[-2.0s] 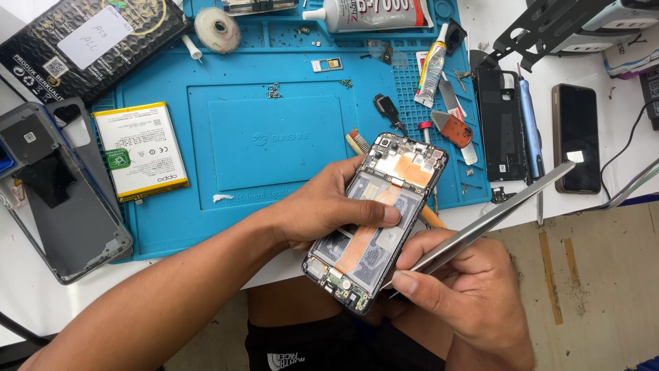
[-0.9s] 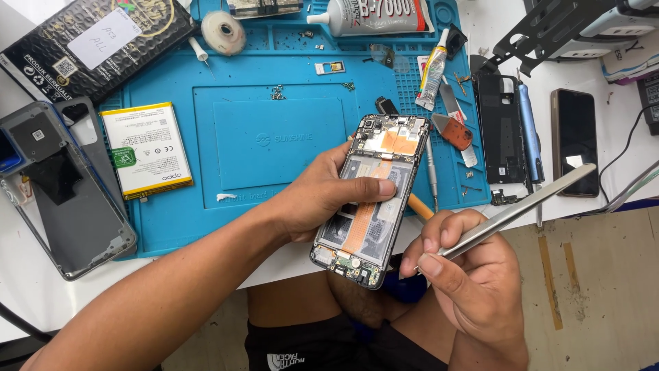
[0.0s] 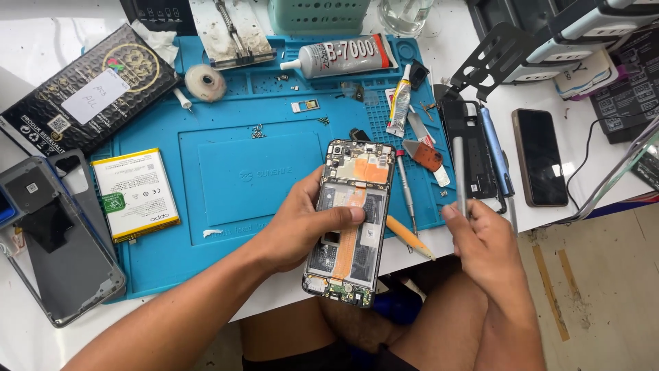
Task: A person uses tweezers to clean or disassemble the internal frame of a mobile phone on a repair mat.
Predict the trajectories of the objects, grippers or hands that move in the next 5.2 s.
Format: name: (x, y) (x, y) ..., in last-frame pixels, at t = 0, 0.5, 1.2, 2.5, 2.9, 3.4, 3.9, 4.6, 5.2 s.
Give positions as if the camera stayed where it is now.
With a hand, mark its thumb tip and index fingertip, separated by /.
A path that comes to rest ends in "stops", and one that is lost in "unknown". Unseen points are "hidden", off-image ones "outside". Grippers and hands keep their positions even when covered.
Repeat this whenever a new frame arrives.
opened phone frame: (350, 223) (338, 201) (358, 202) (351, 204) (345, 208) (335, 219) (335, 215) (338, 214) (341, 205)
metal tweezers: (460, 177) (450, 170) (444, 184) stops
left hand: (371, 215)/(364, 188) (327, 205)/(335, 187) (329, 197)/(349, 178) (338, 188)/(362, 171) (330, 216)/(379, 187) (320, 214)/(393, 210) (322, 210)/(377, 208) (330, 217)/(374, 213) (313, 215)/(363, 214)
right hand: (450, 205)/(446, 222) (451, 201)/(465, 195) (450, 204)/(461, 199) (394, 234)/(394, 225) (388, 240)/(388, 234) (375, 256)/(380, 248) (372, 255)/(369, 234) (370, 258)/(373, 240) (371, 280)/(364, 252)

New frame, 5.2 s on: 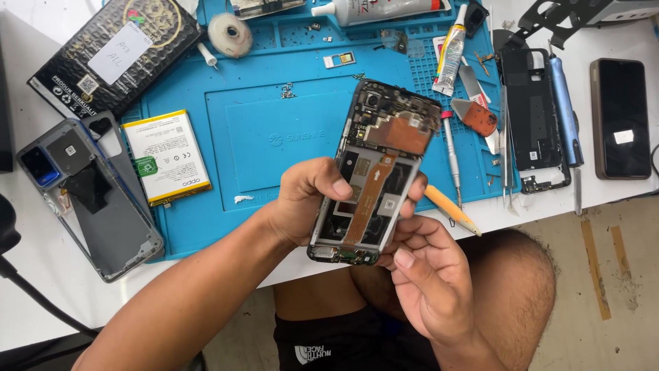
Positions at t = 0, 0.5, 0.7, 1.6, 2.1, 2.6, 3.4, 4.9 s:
opened phone frame: (374, 173) (377, 179) (375, 175) (355, 150) (367, 161) (361, 156) (388, 126) (335, 135)
orange-handled brush: (440, 200) (440, 200) (440, 200) (440, 200) (440, 200) (440, 200) hidden (506, 12)
left hand: (343, 184)/(399, 183) (347, 192)/(407, 202) (353, 188)/(418, 183) (342, 161)/(393, 147) (357, 177)/(402, 147) (350, 175)/(398, 151) (322, 113)/(368, 108) (322, 115)/(380, 113)
right hand: (404, 255)/(397, 225) (391, 262)/(388, 240) (393, 259)/(386, 238) unknown

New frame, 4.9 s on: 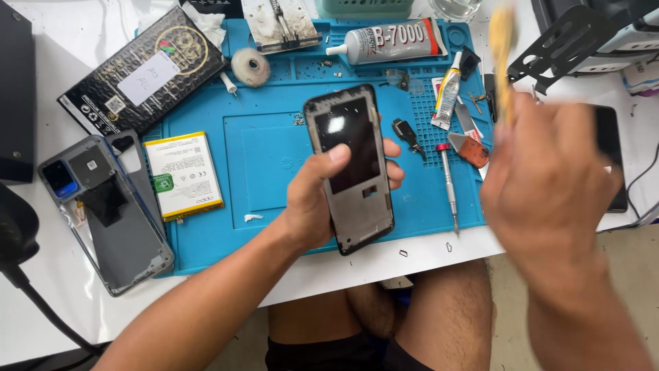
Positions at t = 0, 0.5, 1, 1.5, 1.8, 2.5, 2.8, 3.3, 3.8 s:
opened phone frame: (352, 168) (361, 185) (356, 179) (356, 172) (357, 166) (373, 187) (364, 212) (356, 216) (361, 230)
metal tweezers: (498, 185) (498, 185) (498, 185) (495, 166) (497, 170) (534, 217) (496, 250) (462, 268) (486, 274)
left hand: (343, 151)/(392, 150) (364, 177)/(402, 165) (337, 163)/(385, 131) (367, 180)/(363, 122) (372, 187)/(365, 121) (394, 227)/(380, 145) (388, 255)/(369, 176) (386, 254)/(359, 176) (389, 266)/(367, 199)

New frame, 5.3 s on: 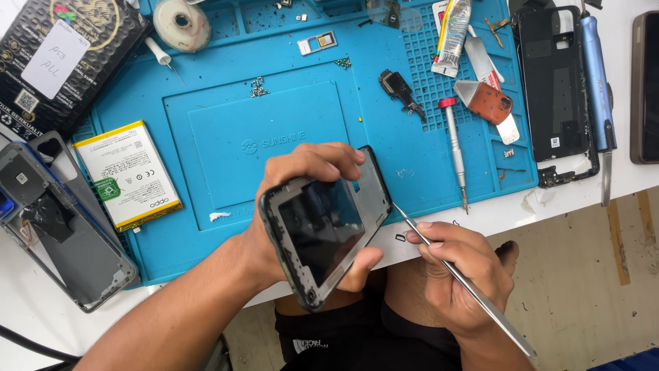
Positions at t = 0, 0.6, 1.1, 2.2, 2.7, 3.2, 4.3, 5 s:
opened phone frame: (326, 227) (342, 259) (344, 259) (330, 234) (345, 262) (332, 235) stops
metal tweezers: (464, 280) (473, 280) (460, 291) (442, 284) (462, 297) (451, 291) (432, 286) (435, 276)
left hand: (373, 260)/(329, 175) (387, 284)/(353, 232) (392, 285)/(356, 233) (381, 265)/(334, 186) (391, 286)/(359, 224) (382, 264)/(339, 184) (379, 263)/(333, 178) (379, 264)/(332, 177)
right hand: (424, 250)/(433, 249) (429, 249)/(439, 250) (418, 254)/(431, 257) (416, 253)/(424, 258) (425, 262)/(434, 265) (423, 257)/(425, 262) (409, 257)/(416, 269) (411, 246)/(419, 258)

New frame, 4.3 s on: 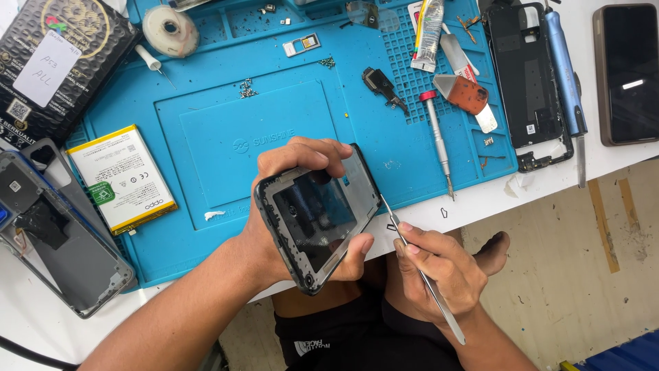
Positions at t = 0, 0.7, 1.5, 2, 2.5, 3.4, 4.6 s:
opened phone frame: (318, 217) (318, 216) (315, 217) (308, 208) (310, 208) (308, 203) (305, 205)
metal tweezers: (422, 271) (424, 261) (436, 268) (430, 261) (426, 264) (418, 254) (417, 261)
left hand: (368, 245)/(320, 165) (368, 245)/(318, 164) (362, 242)/(319, 161) (351, 235)/(312, 156) (353, 237)/(314, 158) (346, 231)/(312, 153) (344, 234)/(314, 152)
right hand: (399, 245)/(407, 255) (400, 234)/(408, 245) (403, 242)/(417, 247) (398, 234)/(412, 238) (395, 235)/(408, 239) (394, 221)/(397, 234) (388, 228)/(398, 235)

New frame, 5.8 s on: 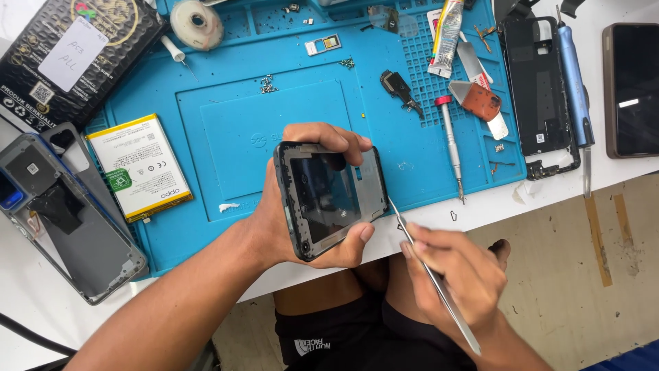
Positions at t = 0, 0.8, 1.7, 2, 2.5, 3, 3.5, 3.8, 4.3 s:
opened phone frame: (331, 196) (333, 199) (336, 200) (333, 197) (330, 196) (320, 171) (354, 213) (345, 199) (352, 208)
metal tweezers: (433, 276) (446, 280) (426, 235) (429, 237) (430, 235) (426, 225) (456, 269) (437, 268) (437, 273)
left hand: (367, 231)/(342, 149) (368, 233)/(342, 150) (371, 232)/(344, 149) (369, 232)/(344, 149) (368, 229)/(341, 148) (354, 204)/(331, 132) (380, 264)/(376, 175) (372, 247)/(364, 162) (378, 258)/(373, 171)
right hand: (401, 245)/(415, 246) (411, 252)/(426, 254) (399, 207)/(411, 210) (400, 209)/(413, 212) (399, 206)/(413, 209) (396, 198)/(411, 203) (416, 235)/(434, 247) (409, 229)/(422, 246) (412, 234)/(420, 246)

